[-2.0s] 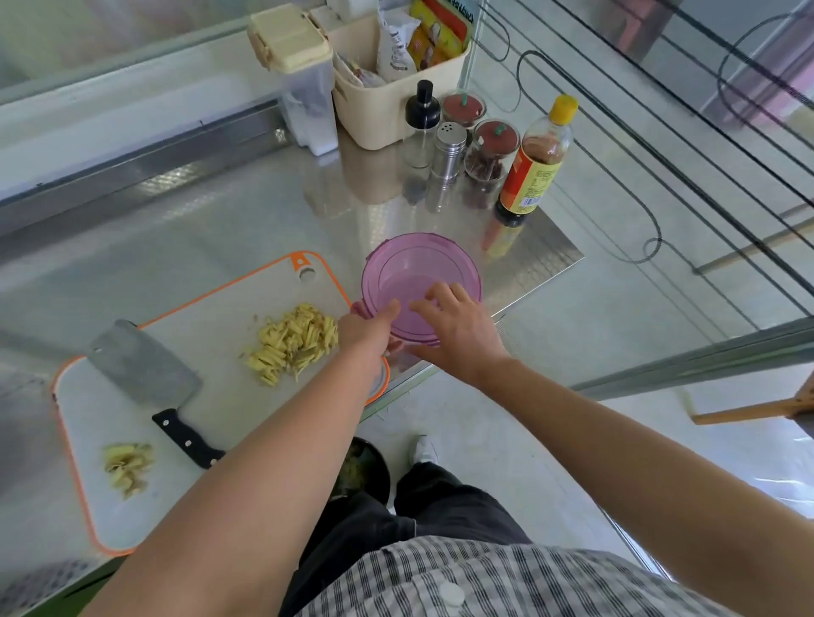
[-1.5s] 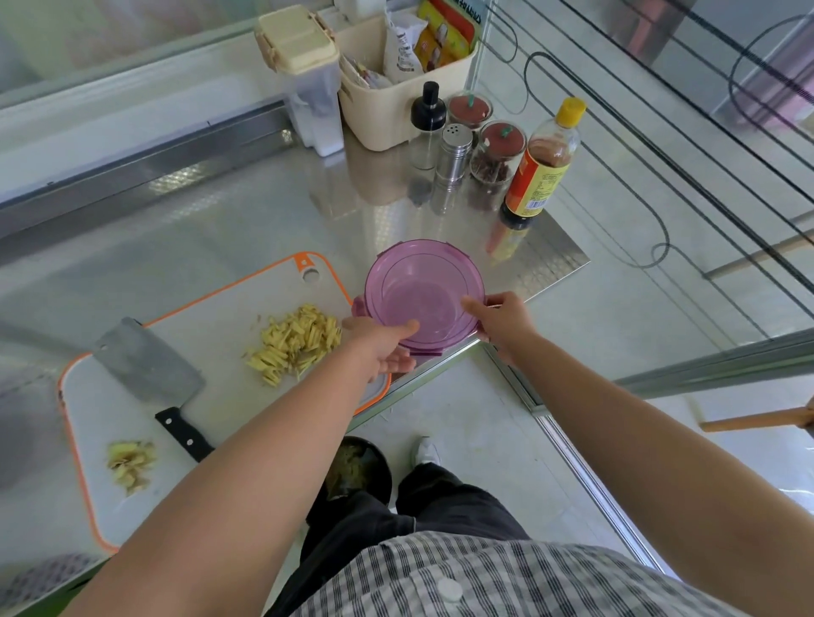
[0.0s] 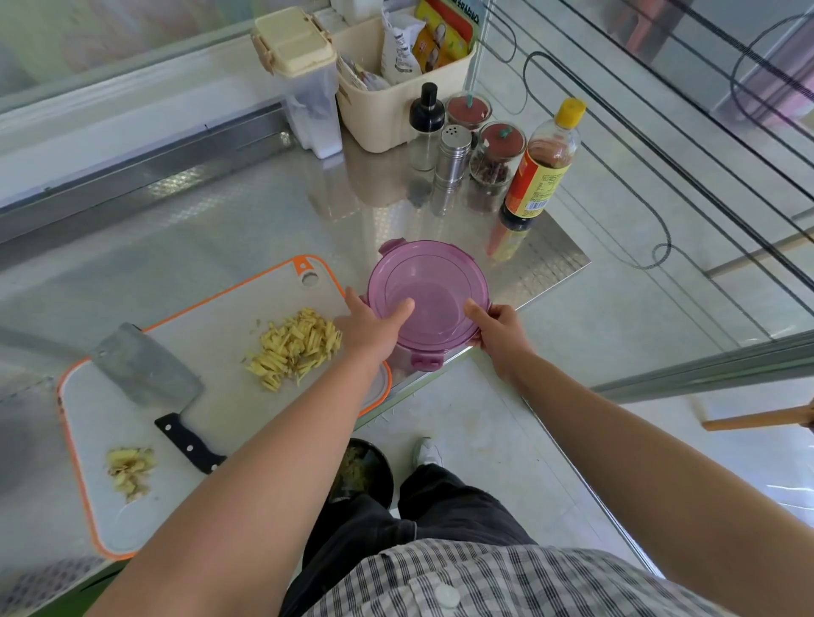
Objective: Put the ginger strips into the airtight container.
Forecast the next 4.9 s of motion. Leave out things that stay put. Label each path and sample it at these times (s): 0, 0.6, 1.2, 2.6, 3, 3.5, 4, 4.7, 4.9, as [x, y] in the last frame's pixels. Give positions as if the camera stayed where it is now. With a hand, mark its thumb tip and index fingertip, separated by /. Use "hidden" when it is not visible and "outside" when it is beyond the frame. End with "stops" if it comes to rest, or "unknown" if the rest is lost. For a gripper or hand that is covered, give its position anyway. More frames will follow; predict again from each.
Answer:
purple plastic lid: [427, 296] [434, 303] [422, 304] [510, 252] [455, 237] stops
clear round plastic container: [424, 313] [430, 318] [419, 317] [403, 294] [378, 271] [354, 301] [300, 385] [302, 390] [306, 406]
orange-rimmed white cutting board: [219, 399] [219, 399] [219, 399] [219, 399] [219, 399] [219, 399] [219, 399] [233, 390] [240, 398]
left hand: [408, 301]/[349, 287] [410, 305]/[361, 267] [392, 289]/[373, 328] [364, 326]/[356, 303] [339, 311]/[331, 284] [286, 313]/[306, 335] [247, 482]/[262, 496] [222, 499]/[236, 498] [225, 513]/[237, 508]
right hand: [463, 302]/[469, 317] [468, 274]/[479, 270] [458, 288]/[479, 284] [541, 269]/[527, 263] [476, 283]/[471, 285] [415, 295]/[404, 286] [370, 393]/[354, 396] [349, 426]/[333, 423] [353, 443]/[340, 442]

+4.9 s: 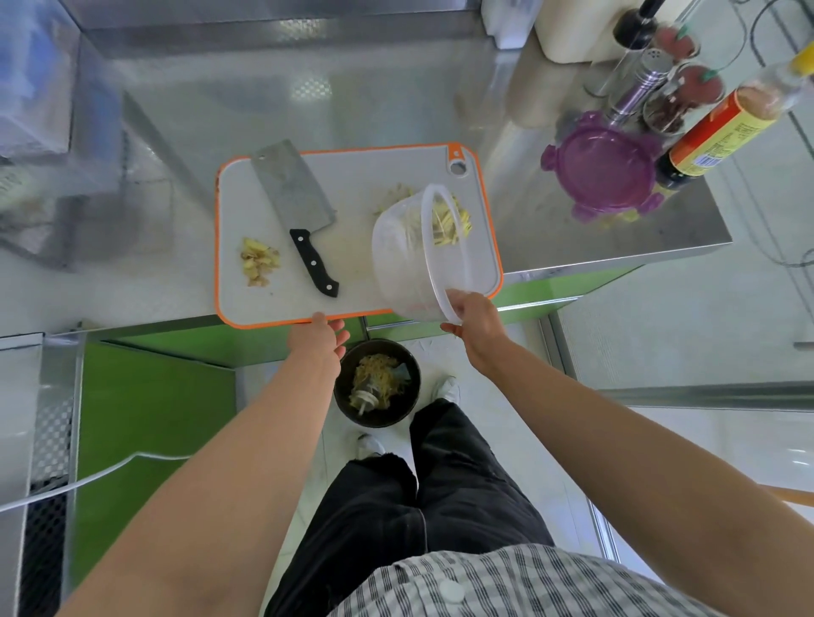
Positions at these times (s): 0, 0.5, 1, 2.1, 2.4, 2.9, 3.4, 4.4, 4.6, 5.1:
clear round plastic container: [422, 254] [413, 331] [398, 388] [423, 342] [421, 343] [417, 348] [425, 343] [414, 347] [418, 344] [420, 341]
pile of ginger strips: [436, 220] [436, 220] [436, 220] [422, 225] [423, 232] [420, 226] [416, 230] [408, 239] [405, 234] [401, 245]
left hand: [322, 316]/[331, 317] [304, 295]/[335, 336] [362, 401]/[359, 396] [389, 347]/[384, 336] [390, 346]/[384, 339] [391, 347]/[383, 345] [389, 347]/[381, 341] [385, 353]/[382, 351] [383, 350]/[378, 342] [384, 345]/[378, 339]
right hand: [452, 301]/[436, 301] [474, 315]/[468, 327] [456, 372]/[458, 383] [464, 240]/[458, 210] [449, 283]/[439, 261] [434, 321]/[417, 320] [446, 234]/[444, 193] [424, 299]/[405, 302] [426, 251]/[410, 253] [417, 237]/[410, 214]

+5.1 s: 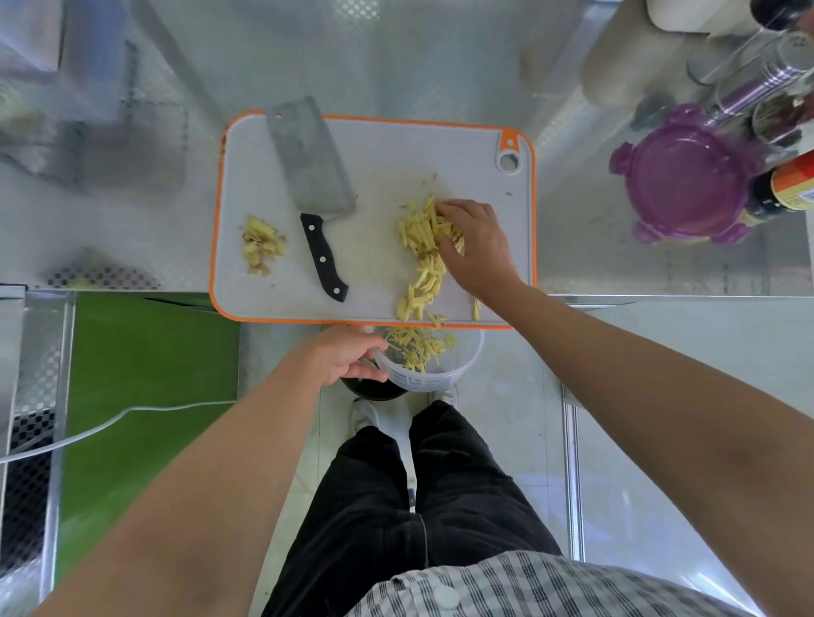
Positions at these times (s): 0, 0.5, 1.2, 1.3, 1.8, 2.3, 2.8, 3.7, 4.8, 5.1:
clear round plastic container: [429, 350] [422, 353] [422, 353] [422, 354] [424, 353] [424, 354] [410, 356] [410, 354] [403, 354] [397, 356]
pile of ginger strips: [426, 242] [418, 290] [417, 256] [417, 256] [415, 255] [410, 262] [401, 332] [396, 336] [396, 347] [389, 347]
left hand: [389, 349]/[384, 337] [391, 349]/[386, 341] [389, 353]/[388, 350] [389, 353]/[387, 349] [385, 353]/[382, 345] [383, 350]/[382, 340] [376, 354]/[372, 348] [368, 354]/[363, 342] [363, 355]/[358, 345] [362, 354]/[361, 348]
right hand: [446, 238]/[442, 207] [439, 337]/[428, 311] [452, 337]/[452, 293] [438, 363]/[424, 319] [443, 277]/[433, 238] [423, 260]/[411, 216] [429, 325]/[404, 298] [403, 262]/[389, 218] [387, 288]/[375, 240] [400, 356]/[380, 349]

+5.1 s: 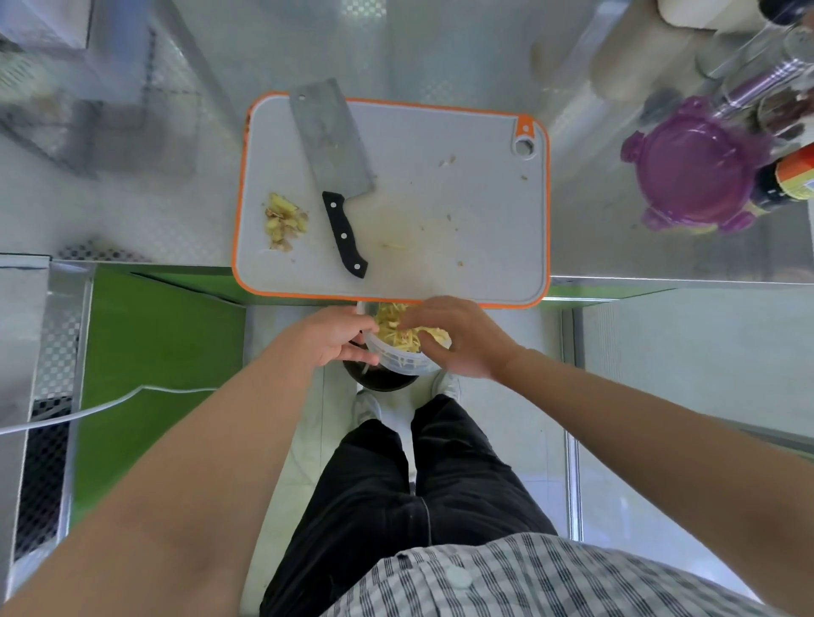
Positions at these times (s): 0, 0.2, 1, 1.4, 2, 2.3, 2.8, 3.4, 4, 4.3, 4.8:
purple plastic lid: [694, 169] [694, 169] [694, 169] [694, 169] [694, 169] [694, 169] [694, 169] [698, 172] [785, 35] [675, 102] [611, 182]
clear round plastic container: [412, 336] [412, 333] [403, 340] [415, 351] [511, 372] [572, 288] [637, 210] [626, 185] [626, 187] [630, 191] [625, 198]
pile of ginger strips: [404, 327] [410, 328] [401, 334] [405, 350] [503, 375] [563, 294] [630, 216] [623, 190] [626, 192] [629, 196] [634, 188]
left hand: [378, 333]/[376, 328] [379, 333]/[375, 328] [375, 339]/[375, 334] [378, 357]/[376, 343] [460, 352]/[468, 339] [512, 286]/[511, 270] [587, 224]/[570, 209] [574, 182]/[556, 182] [585, 181]/[565, 188] [563, 176]/[572, 185] [590, 184]/[567, 196]
right hand: [420, 329]/[399, 324] [421, 281]/[402, 248] [417, 326]/[392, 316] [433, 340]/[418, 340] [553, 346]/[536, 334] [630, 302]/[661, 285] [678, 245]/[658, 260] [684, 226]/[667, 220] outside [794, 145]/[797, 128] [711, 182]/[712, 190]

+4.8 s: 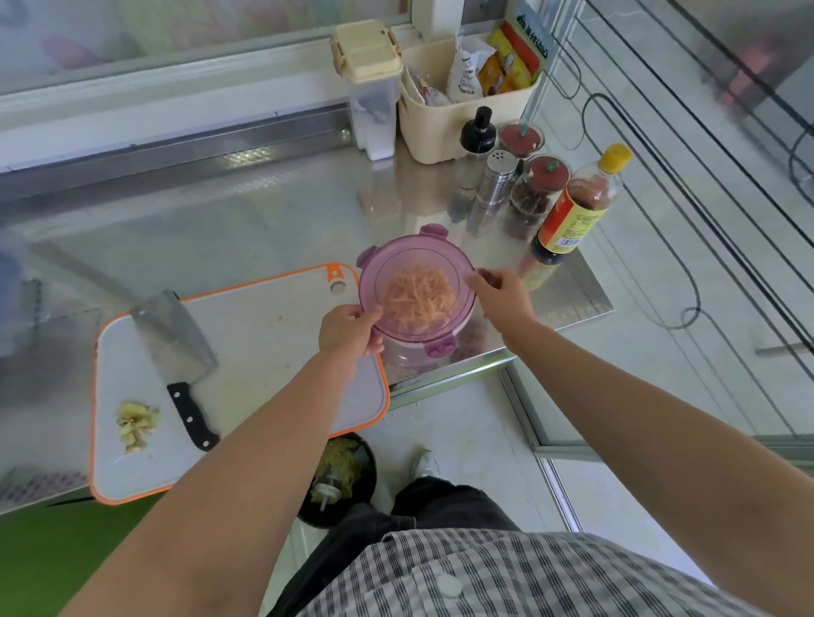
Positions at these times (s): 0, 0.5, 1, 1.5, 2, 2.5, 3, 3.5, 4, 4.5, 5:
purple plastic lid: [417, 289] [423, 305] [419, 310] [427, 315] [425, 318] [418, 307] [418, 313] [430, 328] [420, 323] [424, 325] [426, 327]
clear round plastic container: [415, 307] [421, 319] [418, 324] [426, 327] [424, 331] [417, 321] [416, 326] [427, 339] stops
pile of ginger strips: [417, 298] [428, 307] [433, 315] [442, 322] [441, 327] [438, 324] [433, 329] [442, 342] [435, 341] stops
left hand: [379, 308]/[373, 319] [422, 306]/[398, 256] [458, 346]/[424, 279] [458, 351]/[445, 291] [449, 342]/[444, 293] [450, 344]/[442, 293] [439, 354]/[440, 311] [447, 352]/[452, 296] [444, 367]/[452, 307] [452, 356]/[443, 304] [446, 362]/[446, 311]
right hand: [467, 277]/[476, 279] [463, 326]/[469, 322] [460, 310]/[488, 315] [457, 288]/[478, 267] [460, 303]/[472, 295] [444, 289]/[460, 263] [447, 295]/[466, 294] [447, 293]/[453, 270] [460, 288]/[467, 301] [448, 295]/[455, 269] [463, 287]/[461, 280]

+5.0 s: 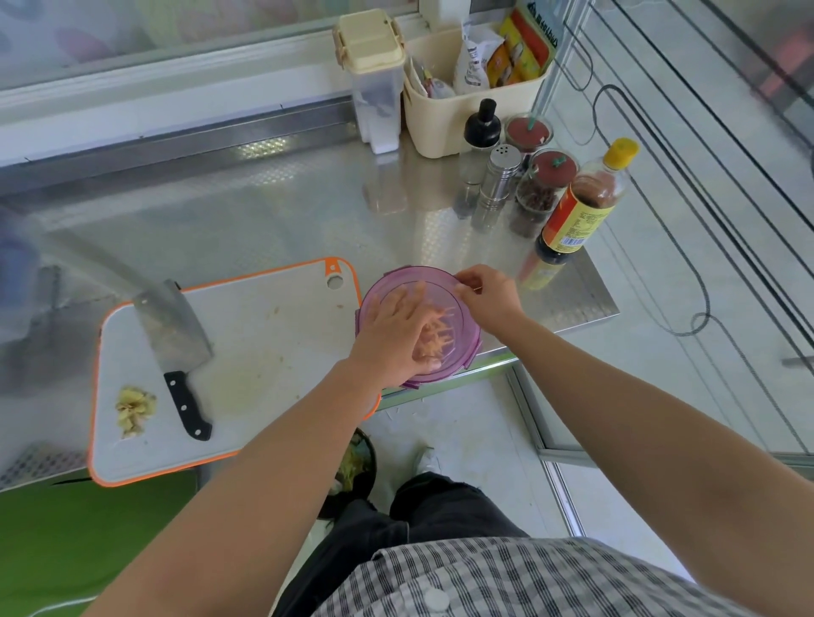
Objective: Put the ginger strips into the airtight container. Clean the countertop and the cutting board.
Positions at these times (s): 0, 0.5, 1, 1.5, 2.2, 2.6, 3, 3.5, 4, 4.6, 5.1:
purple plastic lid: [420, 324] [466, 296] [487, 264] stops
clear round plastic container: [418, 335] [461, 307] [478, 278] stops
pile of ginger strips: [431, 335] [456, 301] [473, 278] stops
black-handled cleaver: [174, 349] [174, 349] [174, 349] [155, 351] [164, 340] [154, 327] [29, 411] stops
small heap of ginger scraps: [135, 410] [135, 410] [135, 410] [135, 410] [160, 399] [166, 396] [143, 411] [158, 399] [173, 397] [201, 394] [203, 426]
left hand: [437, 361]/[440, 309] [466, 319]/[409, 299] [442, 310]/[424, 302] [187, 390]/[182, 388] [144, 412]/[143, 376] [147, 365]/[163, 381] [30, 418]/[23, 430] [42, 442]/[12, 434] [143, 398]/[130, 371] [174, 407]/[177, 373] [153, 444]/[162, 414]
right hand: [459, 285]/[458, 278] [510, 305]/[527, 308] [534, 321]/[519, 325] [286, 367]/[286, 367] [190, 395]/[204, 371] [197, 386]/[201, 367] [117, 428]/[118, 401] [153, 419]/[143, 406] [262, 370]/[286, 330] [229, 394]/[217, 354] [225, 434]/[190, 416]

